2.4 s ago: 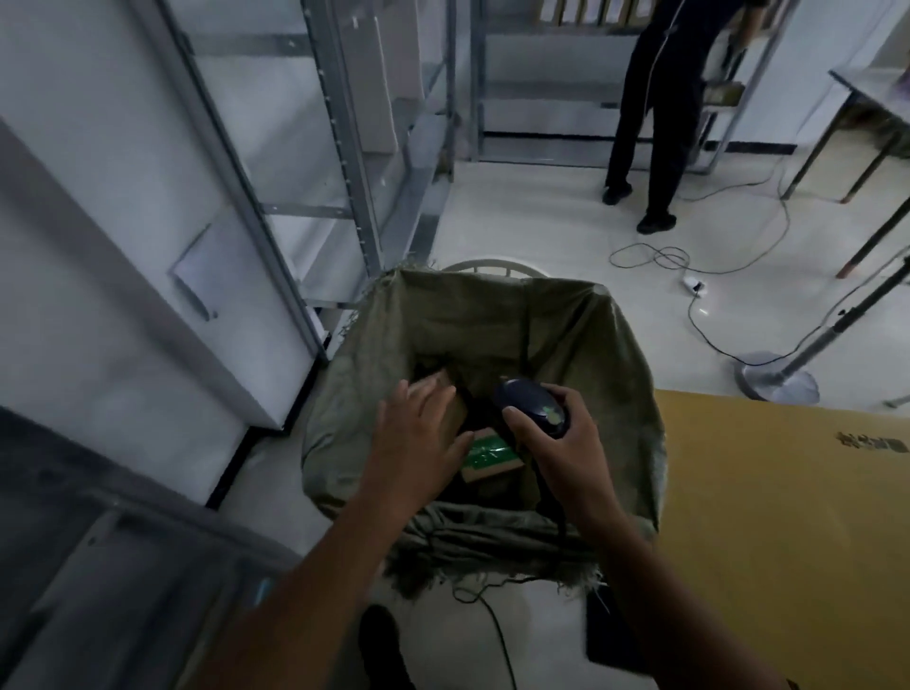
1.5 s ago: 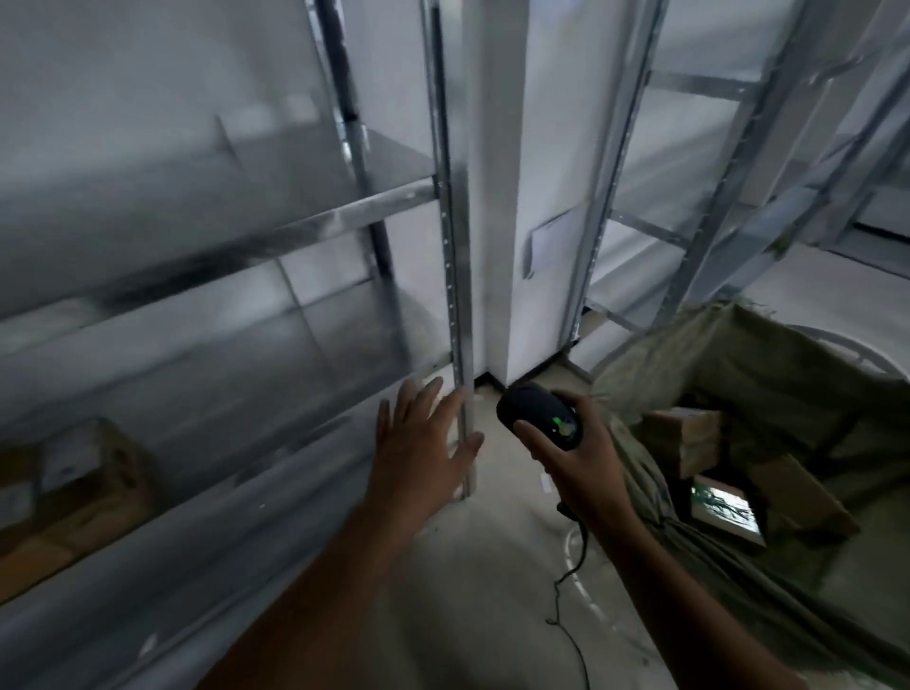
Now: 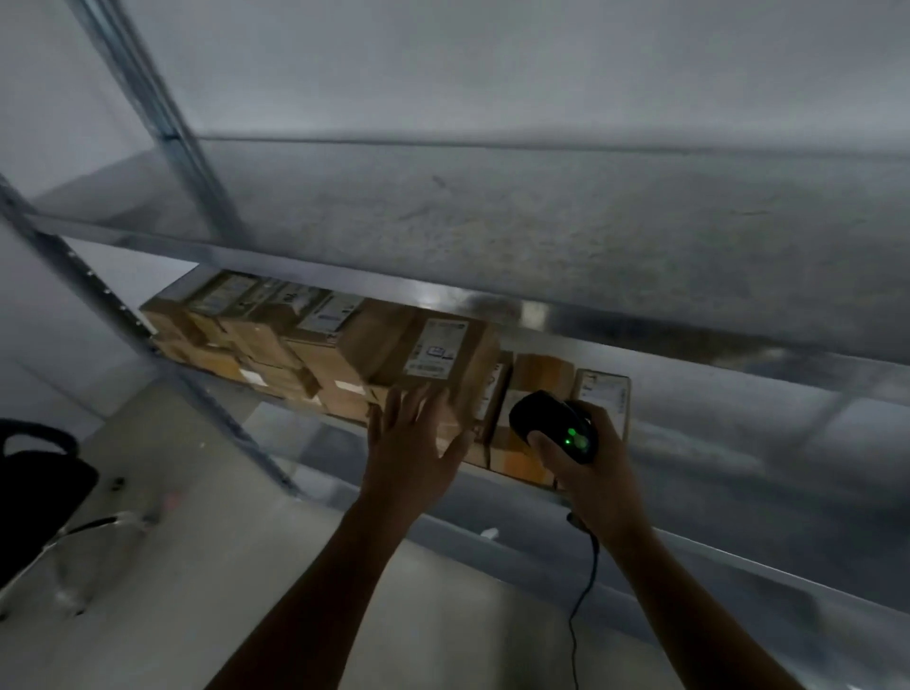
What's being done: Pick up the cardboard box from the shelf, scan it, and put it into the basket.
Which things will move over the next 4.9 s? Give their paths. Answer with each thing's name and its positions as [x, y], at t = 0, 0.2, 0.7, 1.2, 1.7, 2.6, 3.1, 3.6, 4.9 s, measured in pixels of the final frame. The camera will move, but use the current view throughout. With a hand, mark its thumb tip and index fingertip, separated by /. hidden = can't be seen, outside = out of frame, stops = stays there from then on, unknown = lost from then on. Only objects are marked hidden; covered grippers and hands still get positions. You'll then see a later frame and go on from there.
black corded barcode scanner: [555, 425] [531, 413] [505, 390] [482, 379] [426, 345] [401, 355] [393, 348] [390, 379] [348, 476]
cardboard box with large white barcode label: [346, 337] [346, 337] [346, 337] [346, 337] [359, 331] [366, 338] [361, 337] [362, 346] [325, 372]
left hand: [469, 427]/[443, 385] [455, 413]/[430, 377] [433, 389]/[424, 356] [409, 376]/[413, 342] [347, 336]/[334, 304] [338, 340]/[311, 320] [323, 345]/[303, 313] [319, 377]/[303, 330] [254, 467]/[224, 367]
right hand: [532, 438]/[560, 408] [510, 427]/[534, 397] [481, 398]/[511, 379] [460, 387]/[491, 367] [404, 355]/[438, 333] [383, 360]/[408, 339] [372, 355]/[397, 332] [363, 386]/[401, 361] [319, 483]/[367, 455]

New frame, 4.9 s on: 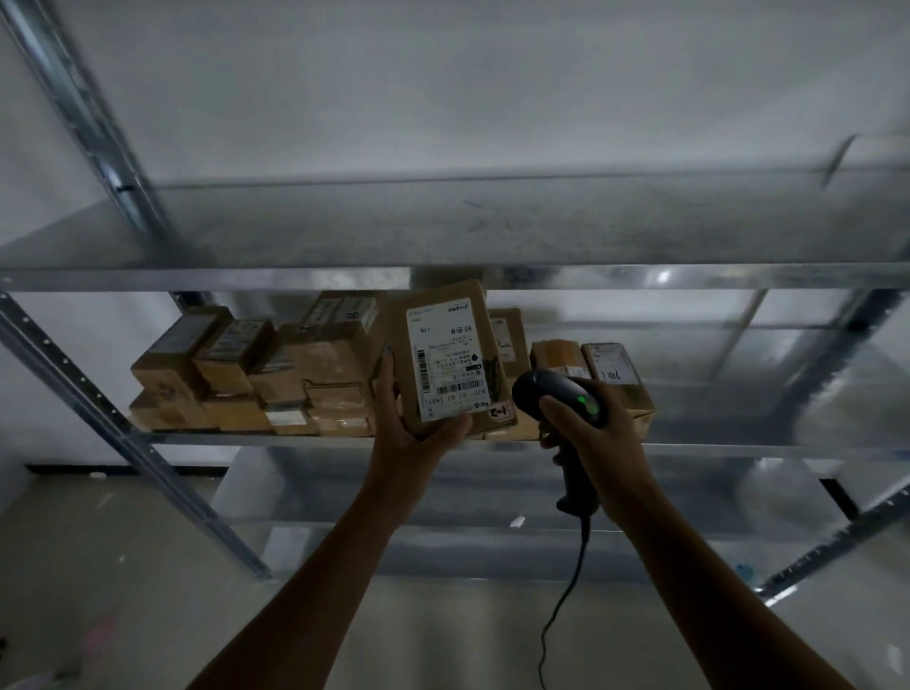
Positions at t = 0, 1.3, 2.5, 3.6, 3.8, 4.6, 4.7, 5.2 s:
black corded barcode scanner: [559, 401] [551, 420] [548, 430] [727, 539] [841, 555] outside outside outside
cardboard box with large white barcode label: [448, 359] [411, 352] [437, 368] [612, 468] [697, 470] outside outside outside
left hand: [463, 425]/[398, 354] [433, 413]/[368, 357] [457, 429]/[394, 359] [607, 533]/[571, 428] [707, 534]/[663, 422] outside outside outside
right hand: [546, 408]/[559, 387] [536, 430]/[546, 402] [538, 440]/[548, 415] [690, 531]/[739, 519] [799, 542]/[860, 538] outside outside outside

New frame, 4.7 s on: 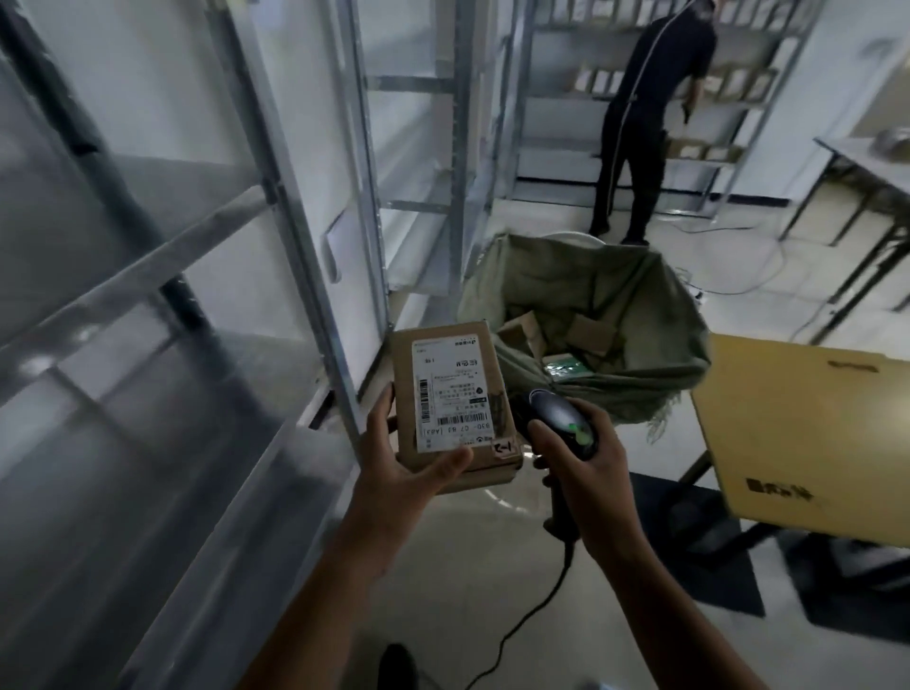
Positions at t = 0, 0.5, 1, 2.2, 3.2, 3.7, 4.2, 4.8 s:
black corded barcode scanner: [556, 424] [567, 318] [637, 302] [650, 300] [579, 300] [433, 362] [164, 603] outside
cardboard box with large white barcode label: [454, 404] [509, 323] [567, 312] [619, 363] [619, 363] [619, 363] hidden hidden
left hand: [471, 457]/[401, 380] [488, 324]/[458, 275] [559, 299]/[532, 259] [597, 312]/[595, 296] [529, 327]/[505, 311] [384, 416]/[346, 388] outside unknown
right hand: [533, 427]/[559, 402] [546, 322]/[574, 307] [621, 301]/[646, 292] [634, 295]/[656, 297] [565, 307]/[579, 287] [419, 382]/[431, 343] [142, 661]/[150, 558] outside

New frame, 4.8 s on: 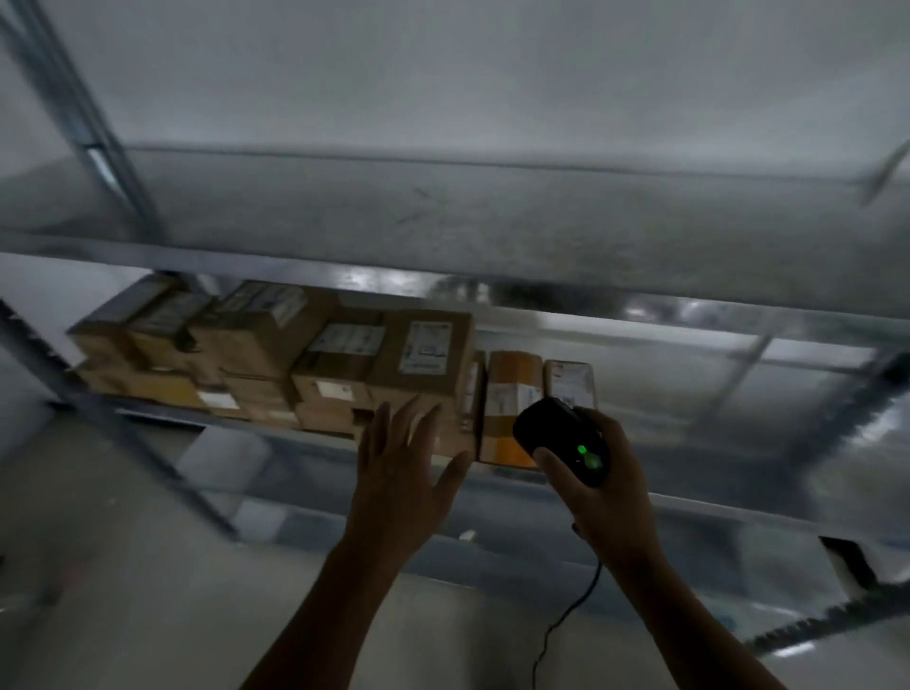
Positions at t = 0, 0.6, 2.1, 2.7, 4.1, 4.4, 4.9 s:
black corded barcode scanner: [562, 440] [494, 396] [556, 405] [560, 418] [448, 564] [450, 590] [450, 608]
larger cardboard box with circled writing on label: [424, 360] [424, 360] [477, 387] [476, 384] [402, 399] [406, 404] [398, 416]
left hand: [466, 450]/[437, 403] [421, 397]/[393, 369] [483, 403]/[435, 371] [471, 414]/[463, 387] [380, 486]/[328, 386] [385, 490]/[332, 388] [378, 500]/[320, 397]
right hand: [540, 460]/[570, 415] [479, 410]/[496, 376] [537, 405]/[558, 393] [545, 421]/[560, 405] [420, 579]/[462, 537] [420, 605]/[466, 558] [419, 619]/[461, 578]

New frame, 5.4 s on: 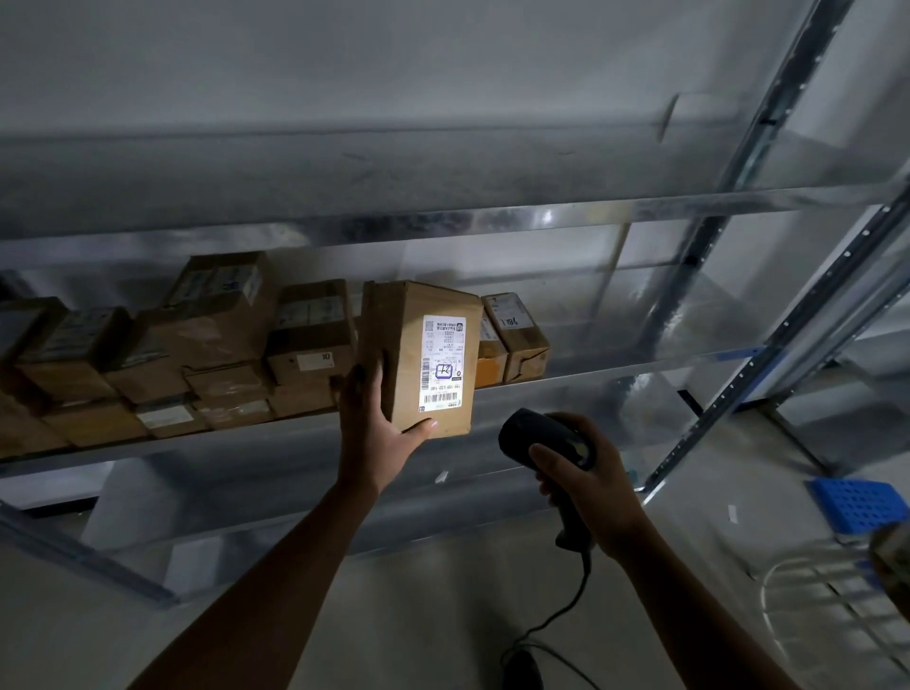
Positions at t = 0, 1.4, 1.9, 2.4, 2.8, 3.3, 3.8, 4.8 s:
black corded barcode scanner: [546, 441] outside outside outside outside outside outside outside
larger cardboard box with circled writing on label: [424, 359] [805, 394] outside outside outside outside outside outside
left hand: [434, 425]/[374, 358] [888, 428]/[839, 354] outside outside outside outside outside outside
right hand: [535, 456]/[541, 428] outside outside outside outside outside outside outside

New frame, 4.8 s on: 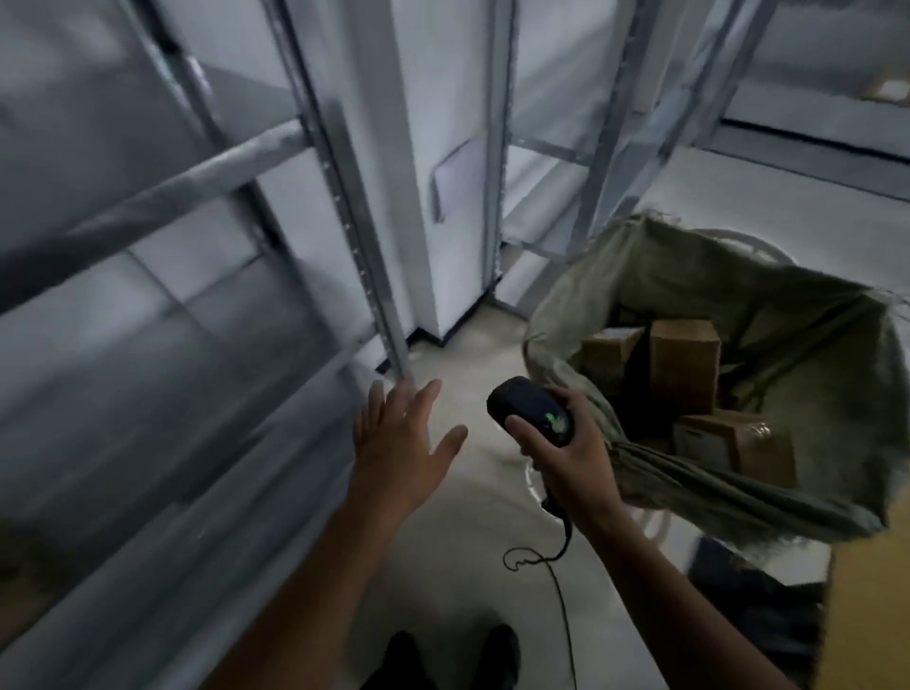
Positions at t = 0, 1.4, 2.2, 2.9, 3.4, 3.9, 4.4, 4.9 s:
black corded barcode scanner: [532, 413] outside outside outside outside outside hidden hidden
left hand: [462, 423]/[435, 373] outside unknown
right hand: [508, 423]/[535, 391] outside outside outside unknown

